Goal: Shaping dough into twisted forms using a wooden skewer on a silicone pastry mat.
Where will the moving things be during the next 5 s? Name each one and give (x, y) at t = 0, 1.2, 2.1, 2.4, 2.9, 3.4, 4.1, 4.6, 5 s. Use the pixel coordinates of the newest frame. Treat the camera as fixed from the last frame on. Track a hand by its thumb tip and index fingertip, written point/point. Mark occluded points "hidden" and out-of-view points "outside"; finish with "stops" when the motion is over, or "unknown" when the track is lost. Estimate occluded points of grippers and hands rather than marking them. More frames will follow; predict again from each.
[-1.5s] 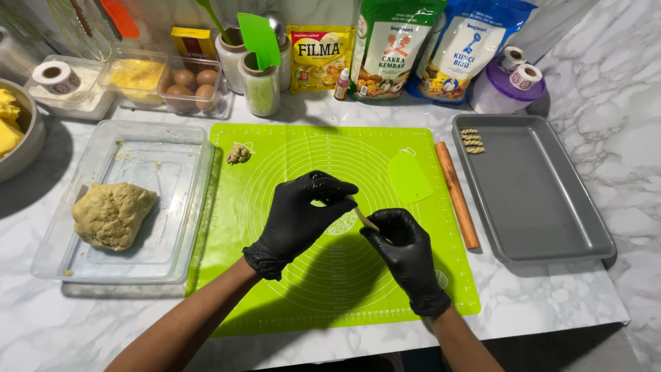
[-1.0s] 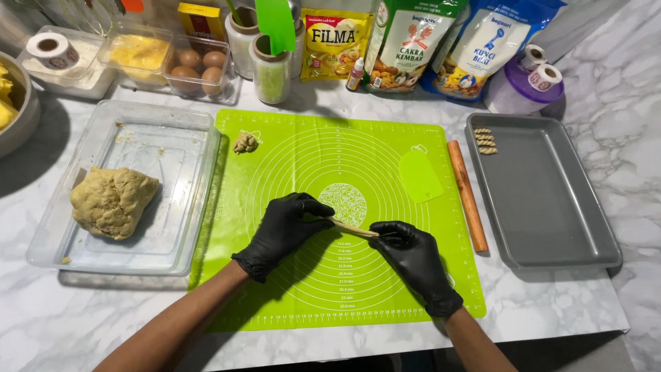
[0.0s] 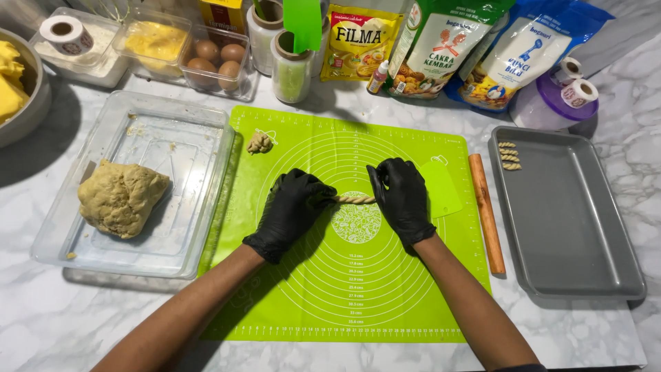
twisted dough strand: (356, 199) (365, 224) (361, 207) (362, 205) (367, 204) (364, 204) (363, 203) stops
left hand: (331, 204)/(330, 197) (338, 220)/(336, 215) (338, 215)/(332, 211) (345, 213)/(350, 197) (336, 210)/(351, 201) (338, 211)/(331, 207) (337, 209)/(333, 202) (332, 205)/(330, 199) (361, 214)/(360, 194)
right hand: (369, 167)/(380, 176) (388, 222)/(396, 230) (376, 181)/(381, 179) (380, 177)/(381, 172) (371, 183)/(380, 175) (385, 204)/(383, 201) (382, 205)/(383, 199) (386, 203)/(389, 193) (421, 200)/(455, 190)

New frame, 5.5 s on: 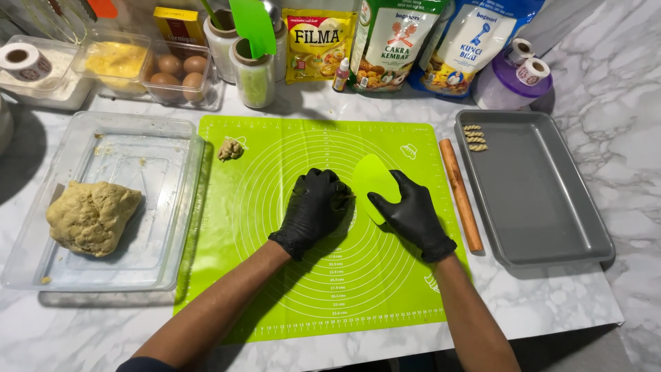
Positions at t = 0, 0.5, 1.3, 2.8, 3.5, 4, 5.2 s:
twisted dough strand: hidden hidden hidden (321, 197) (336, 199) (327, 198) (336, 201)
green plastic dough scraper: (375, 186) (370, 189) (398, 191) (347, 173) (387, 173) stops
left hand: (347, 203)/(341, 197) (347, 199)/(338, 196) (350, 204)/(348, 199) (305, 205)/(300, 202) (319, 198)/(317, 191) (299, 176)/(294, 168) (319, 200)/(315, 193)
right hand: (366, 199)/(384, 170) (367, 201)/(373, 174) (381, 200)/(381, 181) (330, 187)/(341, 172) (362, 190)/(362, 189) (328, 200)/(322, 182) (349, 207)/(350, 202)

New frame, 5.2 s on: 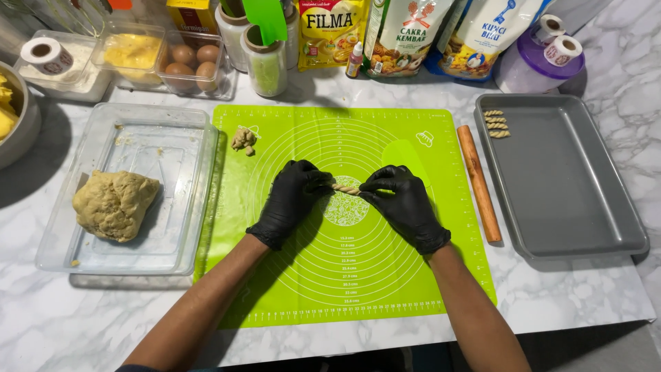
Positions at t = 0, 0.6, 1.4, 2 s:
twisted dough strand: (347, 189) (345, 191) (442, 175) (507, 140)
left hand: (330, 188)/(326, 181) (326, 189)/(321, 186) (423, 172)/(420, 168) (492, 128)/(482, 119)
right hand: (360, 195)/(361, 190) (359, 194)/(360, 190) (464, 180)/(464, 171) (522, 142)/(524, 132)

